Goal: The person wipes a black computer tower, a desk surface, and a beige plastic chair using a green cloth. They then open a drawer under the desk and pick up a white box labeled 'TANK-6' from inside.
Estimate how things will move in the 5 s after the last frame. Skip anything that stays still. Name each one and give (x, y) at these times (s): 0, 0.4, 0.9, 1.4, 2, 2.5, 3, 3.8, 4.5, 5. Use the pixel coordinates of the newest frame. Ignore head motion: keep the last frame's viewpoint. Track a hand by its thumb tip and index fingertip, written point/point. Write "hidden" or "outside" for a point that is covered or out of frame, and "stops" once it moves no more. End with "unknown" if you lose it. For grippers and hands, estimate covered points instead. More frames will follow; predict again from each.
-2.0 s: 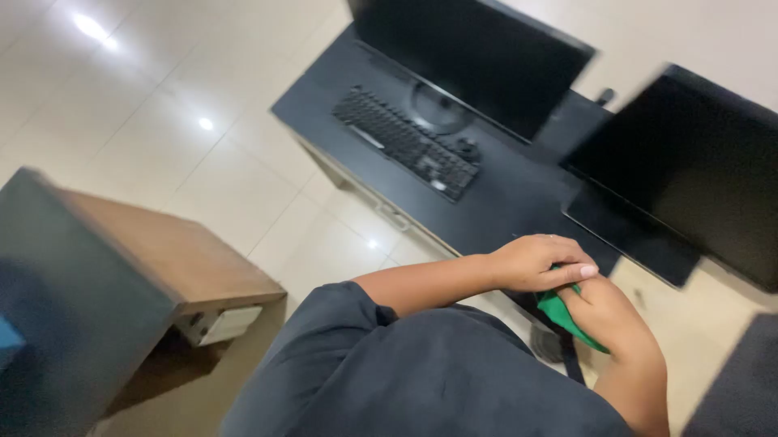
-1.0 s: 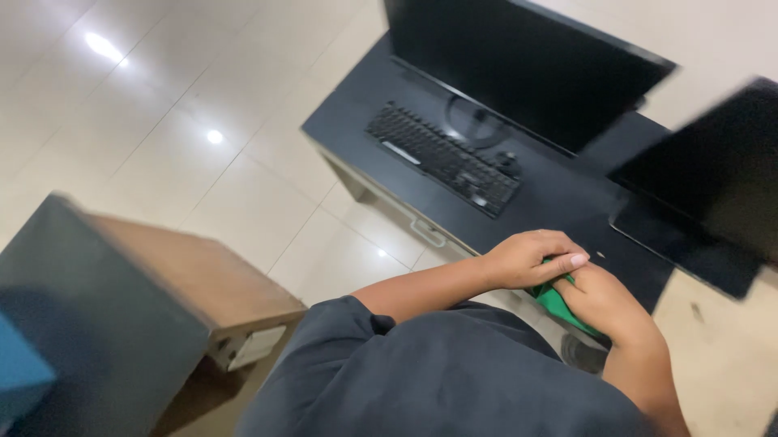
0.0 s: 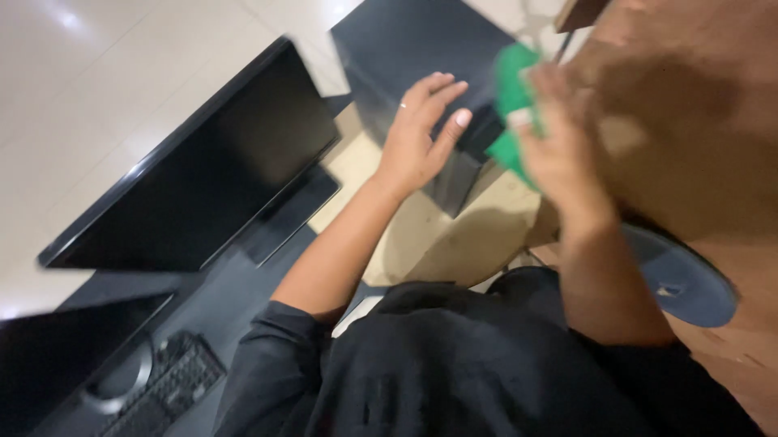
green wiping cloth: (514, 112) (492, 93) (499, 88) (535, 130) (500, 177) (526, 150) (541, 131) (487, 194) (457, 207) (460, 201)
left hand: (463, 117)/(461, 86) (485, 55)/(471, 11) (488, 57)/(468, 12) (513, 86)/(503, 40) (512, 86)/(503, 41) (511, 86)/(502, 41) (511, 87)/(502, 42) (515, 87)/(505, 44) (508, 88)/(498, 45) (507, 87)/(495, 44)
right hand: (514, 120)/(528, 75) (465, 95)/(465, 48) (481, 84)/(479, 51) (534, 139)/(538, 119) (507, 173)/(499, 168) (532, 148)/(537, 135) (542, 134)/(548, 116) (500, 188)/(488, 185) (476, 195)/(466, 194) (471, 197)/(464, 194)

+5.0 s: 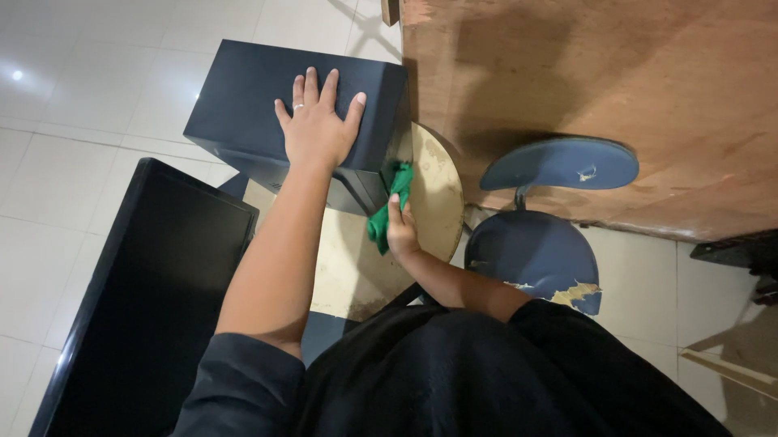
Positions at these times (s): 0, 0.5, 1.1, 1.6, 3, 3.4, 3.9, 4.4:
green wiping cloth: (389, 206) (385, 194) (382, 190) (367, 145) (351, 153) (349, 123) (325, 80) (346, 133)
left hand: (361, 99)/(331, 70) (361, 100)/(331, 70) (359, 101)/(329, 72) (341, 99)/(329, 76) (302, 86)/(290, 62) (303, 90)/(300, 67) (304, 88)/(283, 64) (304, 95)/(268, 64)
right hand: (395, 197)/(390, 198) (388, 193)/(382, 185) (389, 183)/(380, 178) (370, 157)/(376, 118) (338, 167)/(329, 124) (321, 126)/(312, 88) (316, 88)/(309, 50) (325, 145)/(306, 113)

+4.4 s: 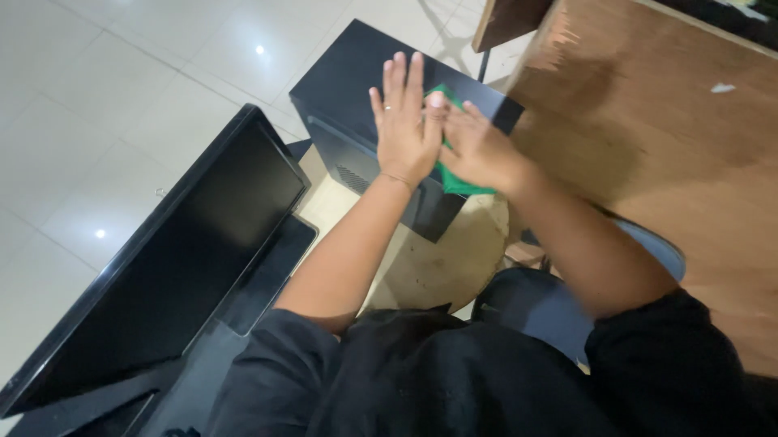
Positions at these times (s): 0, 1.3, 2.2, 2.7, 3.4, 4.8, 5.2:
green wiping cloth: (456, 146) (433, 80) (469, 172) (470, 198) (499, 155) (511, 146) (483, 182)
left hand: (439, 97)/(416, 56) (450, 99)/(415, 55) (462, 105)/(443, 69) (473, 116)/(449, 91) (474, 124)/(449, 90) stops
right hand: (432, 150)/(424, 113) (416, 94)/(415, 52) (463, 184)/(483, 153) (469, 208)/(476, 189) (511, 155)/(504, 139) (517, 144)/(548, 122) (490, 176)/(498, 158)

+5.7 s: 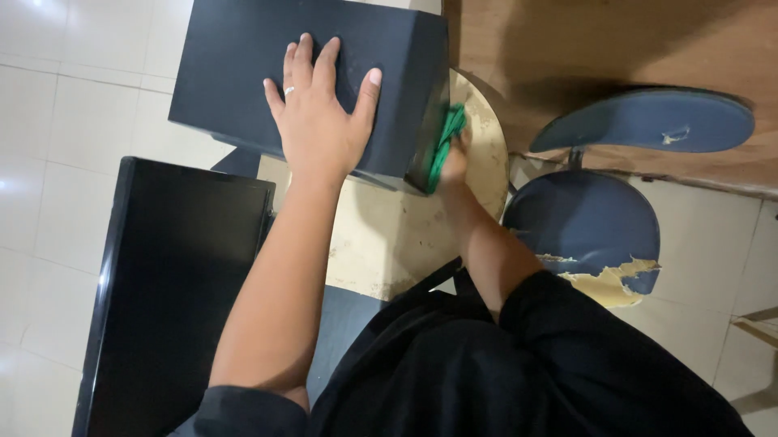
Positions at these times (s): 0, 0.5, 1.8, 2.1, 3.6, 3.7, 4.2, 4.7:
green wiping cloth: (446, 143) (425, 152) (446, 193) (467, 132) (419, 235) (404, 243) (321, 217) (311, 276)
right hand: (458, 129)/(441, 118) (437, 142)/(443, 111) (446, 224)/(433, 198) (456, 165)/(455, 136) (413, 261)/(411, 231) (399, 272)/(394, 241) (318, 242)/(310, 218) (309, 297)/(300, 277)

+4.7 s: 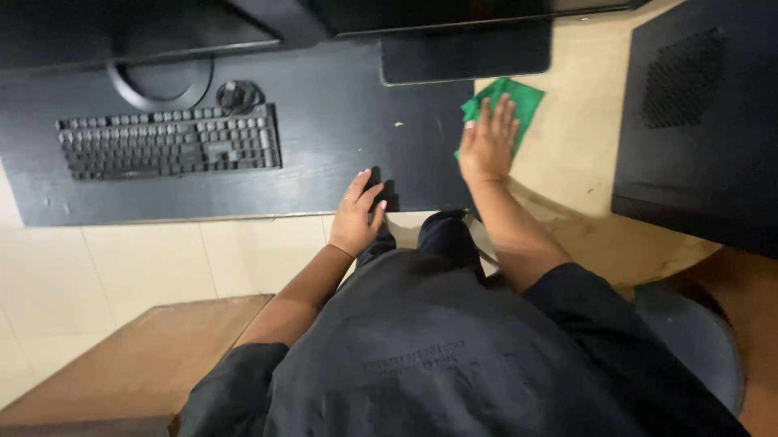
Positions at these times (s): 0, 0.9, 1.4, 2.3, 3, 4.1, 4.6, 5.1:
green wiping cloth: (502, 112) (537, 154) (391, 126) (322, 58) (312, 268) outside outside outside
left hand: (385, 205)/(381, 185) (295, 212)/(290, 203) (284, 228)/(279, 220) (284, 254)/(281, 246) (315, 299)/(308, 291) outside outside outside
right hand: (473, 119)/(491, 95) (524, 171)/(538, 146) (375, 147)/(372, 120) (309, 81)/(301, 53) (317, 260)/(296, 266) outside/(235, 431) outside outside

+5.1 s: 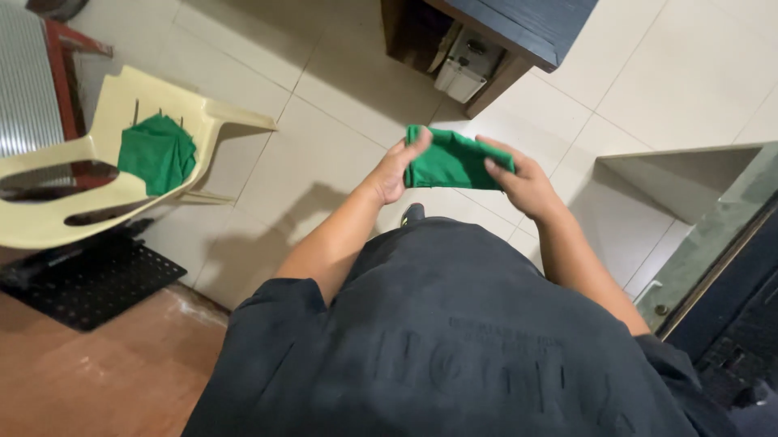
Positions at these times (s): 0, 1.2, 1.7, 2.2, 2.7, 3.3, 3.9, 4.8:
green wiping cloth: (455, 160) outside outside outside outside outside outside (98, 78)
beige plastic chair: (128, 164) (128, 164) (128, 164) (128, 164) (128, 164) (128, 164) (128, 164) (114, 155)
left hand: (416, 130)/(443, 140) (371, 146)/(376, 149) (408, 75)/(410, 81) (384, 74)/(385, 79) (295, 82)/(301, 90) (227, 97)/(233, 103) (156, 107)/(170, 117) (70, 210)/(76, 208)
right hand: (486, 165)/(478, 143) outside outside outside outside outside outside (102, 72)/(97, 77)

